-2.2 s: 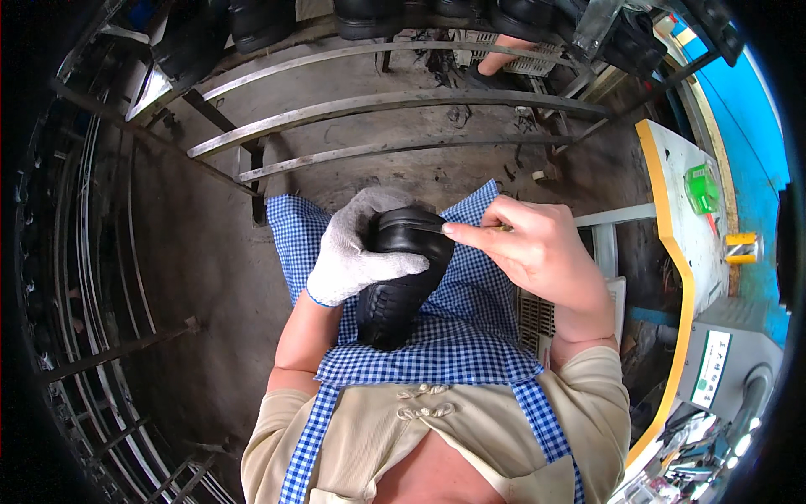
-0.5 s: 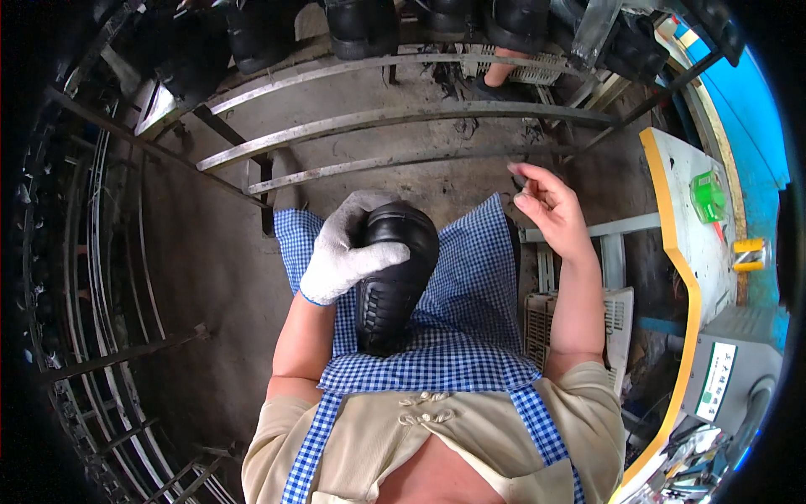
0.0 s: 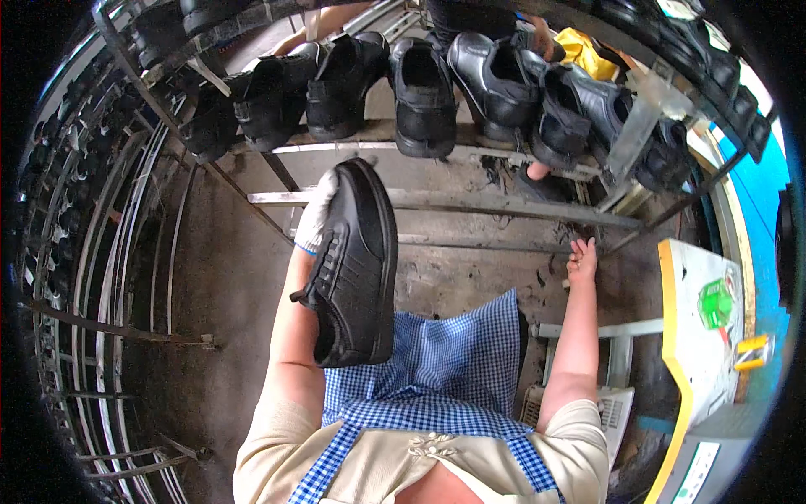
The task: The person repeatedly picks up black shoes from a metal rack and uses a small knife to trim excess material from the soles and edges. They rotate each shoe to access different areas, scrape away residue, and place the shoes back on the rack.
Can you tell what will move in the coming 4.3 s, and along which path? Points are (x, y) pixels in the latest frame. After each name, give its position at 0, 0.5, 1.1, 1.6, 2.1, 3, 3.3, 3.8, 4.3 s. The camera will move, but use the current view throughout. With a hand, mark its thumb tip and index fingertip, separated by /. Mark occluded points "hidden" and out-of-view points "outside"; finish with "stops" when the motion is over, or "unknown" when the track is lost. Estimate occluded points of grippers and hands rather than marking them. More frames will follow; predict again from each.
black leather shoe: (355, 262) (385, 233) (366, 303) (308, 351) (279, 344) (260, 456) (262, 451) (276, 448) (339, 374)
wheeled metal shoe rack: (435, 157) (412, 150) (440, 194) (392, 222) (299, 241) (234, 295) (220, 317) (226, 332) (238, 306)
left hand: (327, 172)/(360, 160) (365, 144)/(385, 141) (339, 214)/(352, 213) (262, 289)/(272, 279) (222, 290)/(232, 278) (186, 455)/(184, 427) (187, 453)/(183, 425) (195, 447)/(201, 427) (318, 346)/(286, 333)
right hand: (592, 236)/(577, 238) (585, 212)/(576, 220) (577, 224)/(566, 229) (533, 225)/(525, 231) (466, 192)/(461, 199) (310, 233)/(312, 244) (299, 234)/(301, 246) (297, 241)/(303, 250) (336, 262)/(331, 277)

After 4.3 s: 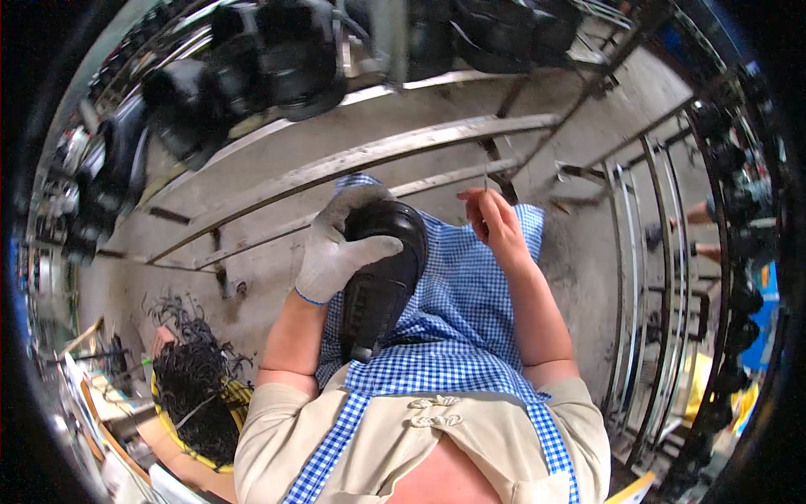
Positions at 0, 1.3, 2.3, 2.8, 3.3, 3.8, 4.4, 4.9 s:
black leather shoe: (380, 280) (436, 298) (430, 293) (429, 293) (437, 294) (436, 294) (445, 294) (446, 295)
small trimming knife: (485, 202) (462, 269) (473, 266) (478, 272) (468, 268) (478, 257) (471, 265) (482, 268)
left hand: (396, 243)/(380, 196) (445, 296)/(435, 235) (441, 290)/(428, 230) (443, 290)/(428, 228) (450, 293)/(437, 233) (447, 293)/(435, 232) (454, 296)/(445, 234) (456, 299)/(447, 237)
right hand: (480, 197)/(460, 198) (486, 295)/(469, 268) (500, 285)/(480, 264) (500, 293)/(484, 269) (497, 289)/(478, 266) (500, 280)/(485, 255) (501, 285)/(483, 263) (509, 289)/(493, 267)

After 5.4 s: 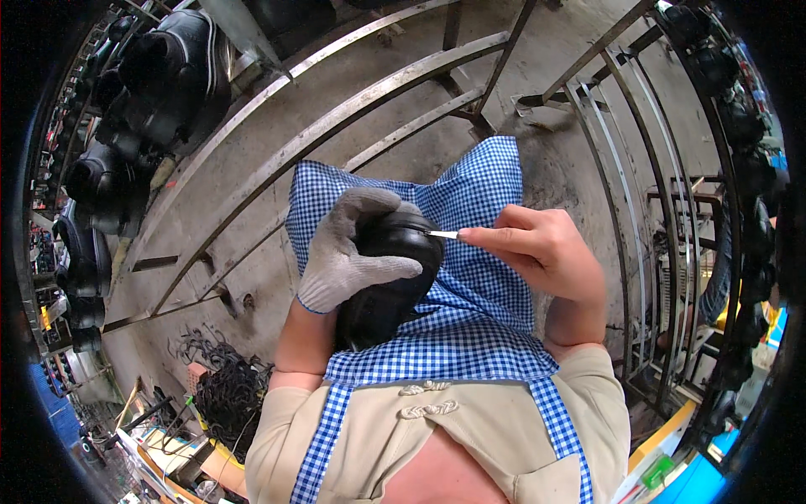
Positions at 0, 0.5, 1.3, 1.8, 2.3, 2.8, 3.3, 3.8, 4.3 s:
black leather shoe: (388, 285) (386, 219) (461, 198) outside outside stops
black leather shoe: hidden hidden outside outside outside outside outside (469, 193) (418, 211)
small trimming knife: (458, 236) hidden hidden hidden (566, 9) hidden hidden hidden (454, 192)
left hand: (419, 273)/(394, 208) (263, 171)/(292, 143) (361, 189)/(372, 177) (395, 212)/(405, 198) (396, 221)/(403, 212) (403, 232)/(409, 222) (405, 230)/(412, 218) (429, 227)/(405, 171) (433, 221)/(438, 196)
right hand: (492, 250)/(466, 232) (461, 292)/(475, 208) (521, 241)/(531, 176) (590, 62)/(637, 64) outside outside outside (478, 220)/(517, 152) (465, 219)/(460, 192)

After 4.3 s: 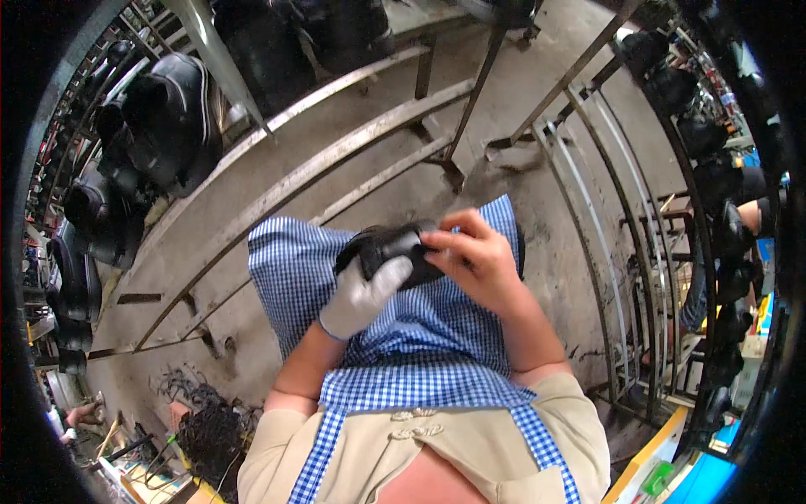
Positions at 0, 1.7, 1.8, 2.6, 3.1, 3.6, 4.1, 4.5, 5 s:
black leather shoe: (390, 256) (397, 263) (396, 259) (371, 236) (416, 219) (372, 265) (395, 306) (389, 328) (390, 320)
small trimming knife: (422, 237) (431, 275) (431, 275) (462, 246) (537, 236) (504, 249) (471, 296) (469, 314) (461, 299)
left hand: (404, 263)/(408, 241) (402, 259)/(417, 252) (402, 267)/(410, 253) (391, 253)/(395, 238) (314, 241)/(266, 210) (370, 251)/(341, 200) (430, 293)/(436, 232) (444, 313)/(455, 263) (434, 307)/(443, 263)
right hand: (433, 261)/(427, 237) (448, 263)/(449, 253) (442, 260)/(442, 247) (446, 257)/(446, 216) (468, 277)/(485, 233) (472, 259)/(469, 246) (479, 275)/(457, 261) (489, 303)/(487, 288) (468, 295)/(469, 276)

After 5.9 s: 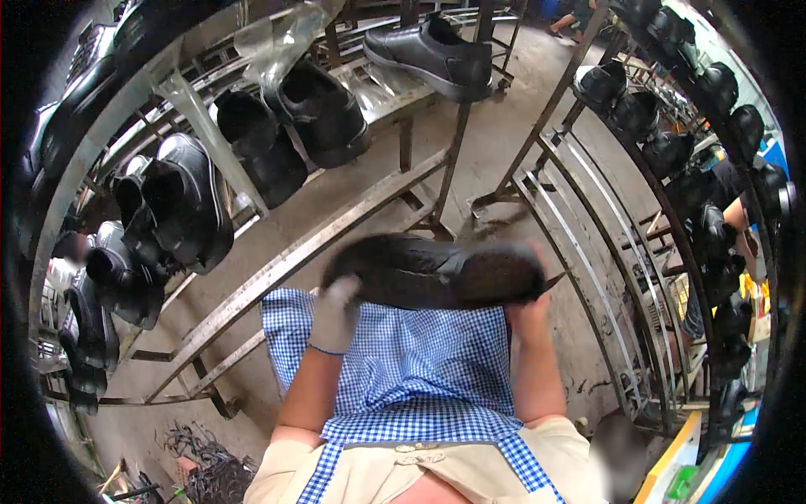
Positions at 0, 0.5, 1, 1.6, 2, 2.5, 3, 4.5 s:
black leather shoe: (431, 58) (449, 55) (505, 175) (460, 268) (439, 261) (438, 260) (432, 260) (440, 309)
black leather shoe: (435, 273) (398, 100) (384, 102) (384, 102) (384, 102) (384, 102) (384, 102) hidden
small trimming knife: (552, 281) hidden hidden (484, 271) (460, 274) (458, 276) (451, 276) (449, 327)
left hand: (356, 281)/(359, 255) (435, 149)/(438, 143) (465, 192)/(501, 188) (448, 312)/(438, 264) (447, 306)/(419, 260) (451, 304)/(423, 261) (446, 302)/(421, 260) (468, 364)/(432, 322)
right hand: (507, 287)/(527, 239) (470, 64)/(493, 40) (514, 255)/(535, 265) (497, 296)/(493, 274) (482, 305)/(464, 277) (479, 305)/(464, 279) (469, 303)/(457, 279) (461, 336)/(462, 322)

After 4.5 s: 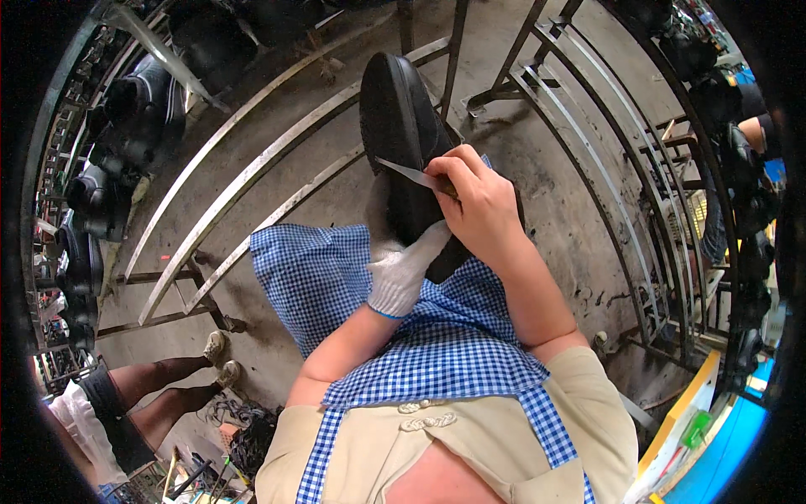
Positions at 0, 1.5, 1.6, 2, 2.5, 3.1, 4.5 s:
black leather shoe: (408, 157) (422, 169) (420, 171) (440, 232) (409, 204) (383, 253) (395, 261)
small trimming knife: (421, 178) (433, 182) (427, 198) (550, 134) (531, 195) (492, 222) (441, 232)
left hand: (451, 227)/(405, 180) (453, 230)/(408, 185) (447, 230)/(412, 184) (397, 239)/(425, 208) (321, 249)/(311, 234) (381, 295)/(383, 260) (403, 291)/(415, 258)
right hand: (438, 191)/(434, 169) (443, 201)/(454, 185) (439, 216)/(450, 198) (509, 170)/(518, 120) (492, 225)/(506, 192) (474, 257)/(468, 206) (478, 252)/(448, 232)

